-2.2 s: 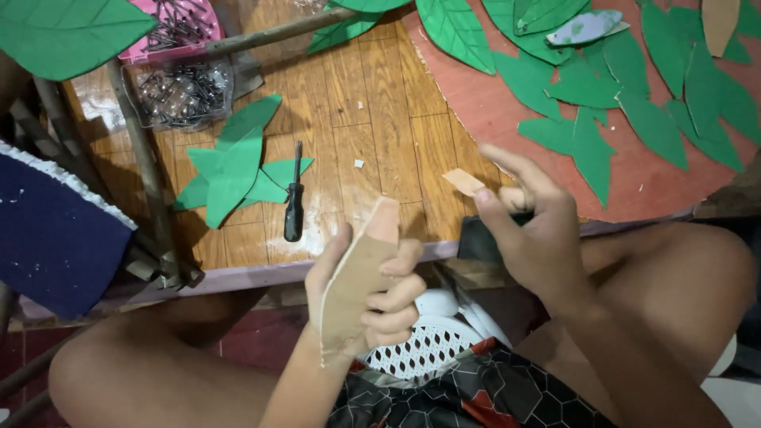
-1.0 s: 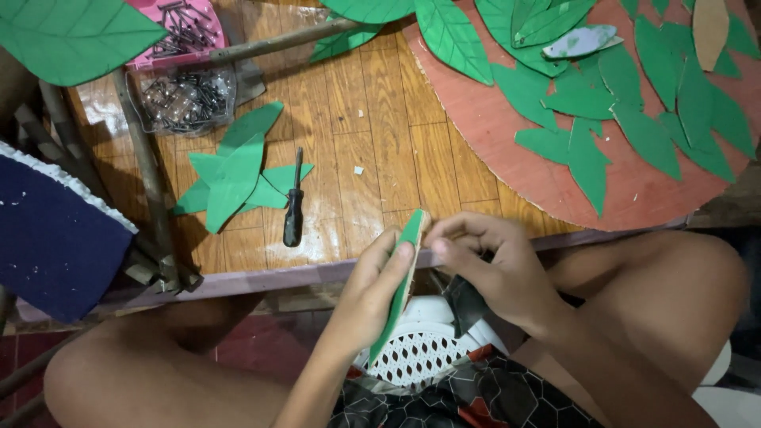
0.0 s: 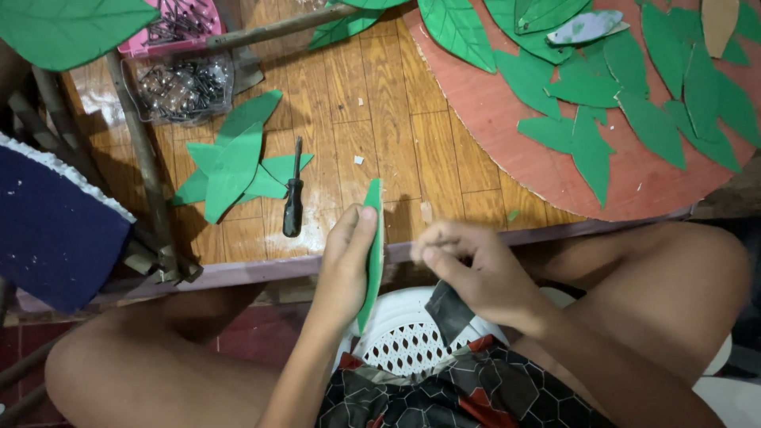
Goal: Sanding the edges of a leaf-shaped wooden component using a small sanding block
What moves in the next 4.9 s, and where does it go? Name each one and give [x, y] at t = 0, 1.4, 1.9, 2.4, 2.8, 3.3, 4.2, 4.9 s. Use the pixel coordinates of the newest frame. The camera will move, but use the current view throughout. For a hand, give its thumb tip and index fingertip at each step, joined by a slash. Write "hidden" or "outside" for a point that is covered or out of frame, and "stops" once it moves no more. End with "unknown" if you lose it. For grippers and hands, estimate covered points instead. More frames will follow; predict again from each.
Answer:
leaf-shaped wooden piece, green with tan back: [372, 256] [357, 227] [399, 249] [376, 245] [379, 244] [372, 246] [375, 243] [385, 253]
black folded sandpaper: [449, 310] [434, 304] [448, 215] [416, 241] [427, 255] [438, 222] [435, 219] [410, 244]
left hand: [372, 208]/[383, 239] [353, 198]/[350, 205] [435, 231]/[410, 222] [421, 244]/[382, 236] [417, 241]/[383, 227] [403, 229]/[384, 222] [399, 227]/[387, 204] [372, 208]/[392, 240]
right hand: [426, 252]/[414, 264] [415, 258]/[418, 273] [475, 159]/[454, 192] [424, 215]/[419, 209] [412, 272]/[404, 231] [461, 209]/[439, 199] [436, 240]/[434, 211] [413, 265]/[404, 246]

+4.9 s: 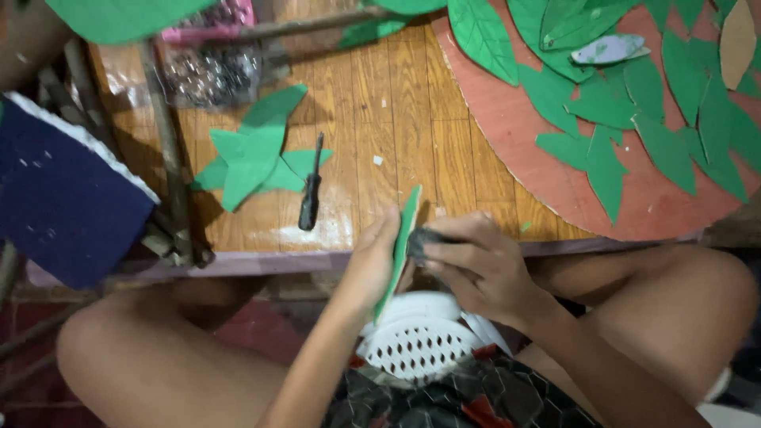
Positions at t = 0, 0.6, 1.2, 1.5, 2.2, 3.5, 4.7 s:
leaf-shaped wooden piece, green with tan back: [400, 252] [408, 256] [400, 242] [402, 243] [409, 233] [409, 228] [416, 233]
black folded sandpaper: [428, 244] [444, 234] [438, 229] [439, 227] [422, 223] stops
left hand: [390, 208]/[407, 240] [405, 214]/[420, 238] [386, 206]/[410, 212] [390, 205]/[415, 214] [400, 195]/[423, 211] [402, 189]/[412, 217] [409, 188]/[425, 218]
right hand: [429, 264]/[423, 246] [442, 248]/[436, 213] [437, 242]/[436, 204] [435, 246]/[443, 201] [430, 245]/[417, 203] [429, 236]/[404, 216] [433, 236]/[417, 219]

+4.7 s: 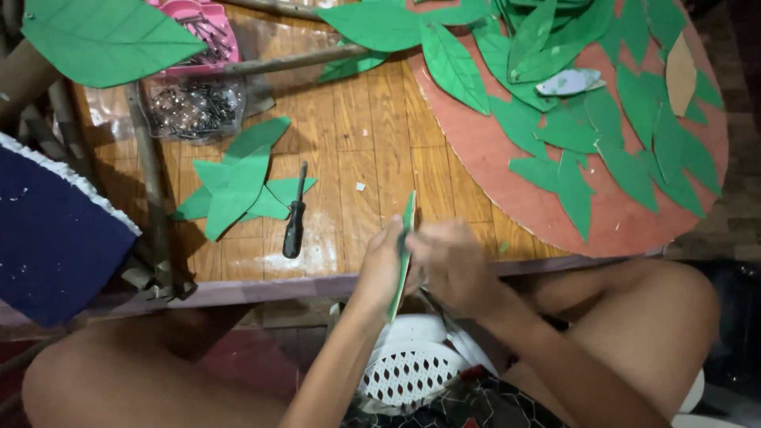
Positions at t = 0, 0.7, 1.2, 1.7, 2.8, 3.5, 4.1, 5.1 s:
black folded sandpaper: [405, 243] [410, 250] [416, 239] [401, 281] [413, 254] [407, 273] [403, 280] [419, 239]
right hand: [419, 258]/[403, 242] [424, 263]/[400, 248] [428, 252]/[409, 234] [411, 280]/[407, 273] [425, 262]/[416, 251] [431, 274]/[409, 260] [410, 278]/[416, 269] [432, 256]/[415, 244]

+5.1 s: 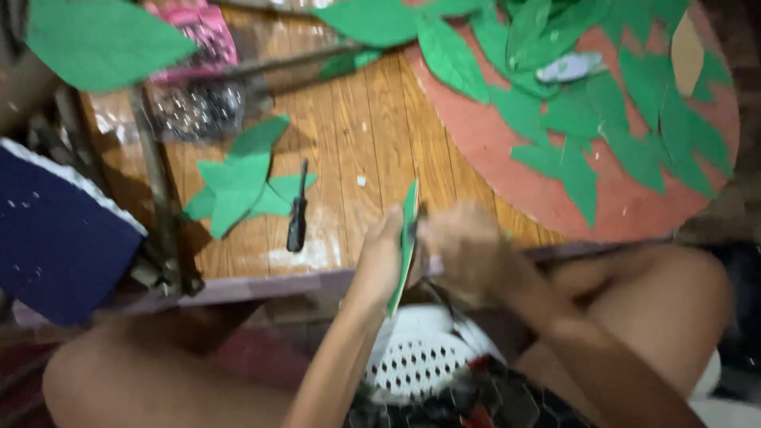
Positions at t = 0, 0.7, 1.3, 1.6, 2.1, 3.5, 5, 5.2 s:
leaf-shaped wooden piece, green with tan back: [405, 247] [406, 251] [399, 234] [396, 234] [410, 249] [400, 233] [408, 228] [407, 234]
black folded sandpaper: [414, 231] [415, 213] [401, 253] [395, 263] [418, 237] [415, 310] [422, 246] [404, 302]
left hand: [393, 198]/[413, 227] [390, 198]/[411, 228] [395, 197]/[412, 217] [382, 195]/[403, 216] [392, 205]/[413, 224] [380, 181]/[393, 233] [391, 192]/[414, 194] [387, 191]/[412, 206]
right hand: [427, 247]/[410, 236] [425, 231]/[411, 220] [415, 266]/[403, 259] [415, 273]/[396, 268] [420, 260]/[407, 242] [424, 312]/[420, 314] [429, 259]/[424, 265] [417, 290]/[417, 293]

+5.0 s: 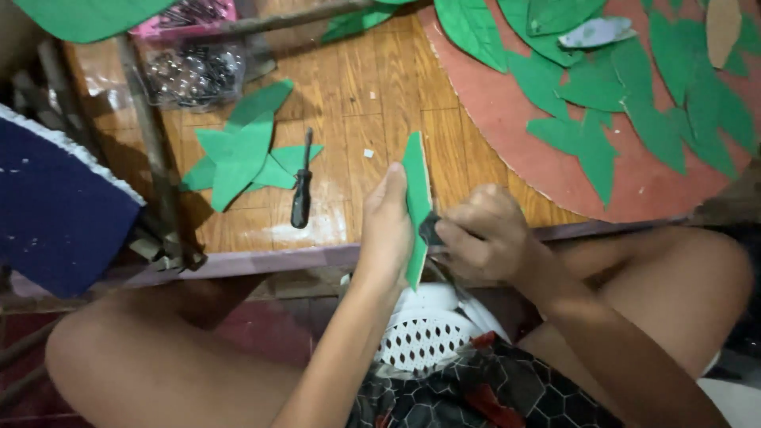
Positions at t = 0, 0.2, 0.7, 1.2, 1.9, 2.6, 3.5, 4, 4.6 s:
leaf-shaped wooden piece, green with tan back: [417, 210] [416, 217] [415, 213] [425, 220] [426, 234] [425, 248] [428, 255] [415, 238] [402, 212]
black folded sandpaper: [432, 229] [412, 286] [399, 302] [402, 287] [431, 200] [447, 200] [482, 166] [517, 158] [479, 217]
left hand: [402, 172]/[424, 175] [397, 171]/[422, 187] [425, 182]/[423, 200] [440, 192]/[435, 209] [439, 201]/[445, 222] [446, 199]/[442, 231] [446, 199]/[443, 232] [418, 177]/[444, 207] [395, 184]/[398, 168]
right hand: [438, 244]/[433, 250] [425, 274]/[425, 277] [399, 278]/[398, 293] [416, 266]/[411, 273] [454, 224]/[465, 220] [456, 213]/[458, 212] [467, 182]/[472, 175] [510, 150]/[510, 140] [469, 221]/[471, 186]

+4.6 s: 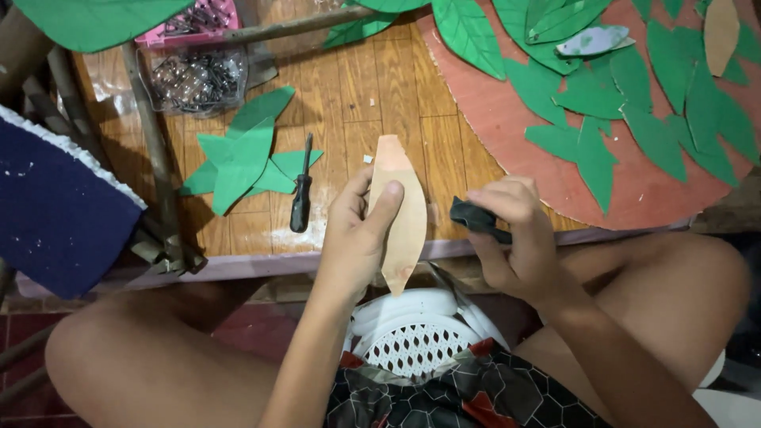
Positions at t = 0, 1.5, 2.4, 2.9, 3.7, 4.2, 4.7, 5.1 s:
leaf-shaped wooden piece, green with tan back: [400, 214] [373, 219] [377, 220] [389, 217] [397, 218] [396, 217] [414, 231] [420, 236]
black folded sandpaper: [476, 219] [457, 220] [447, 244] [412, 264] [406, 293] [413, 265] [437, 196] [449, 225]
left hand: [392, 186]/[396, 170] [366, 170]/[388, 194] [366, 176]/[380, 186] [367, 179]/[377, 177] [379, 181]/[390, 181] [380, 179]/[392, 180] [400, 191]/[412, 186] [419, 200]/[433, 197]
right hand: [466, 223]/[468, 188] [450, 231]/[455, 188] [436, 258]/[437, 217] [425, 270]/[415, 274] [416, 276]/[424, 278] [426, 261]/[425, 259] [443, 217]/[451, 223] [440, 253]/[462, 244]

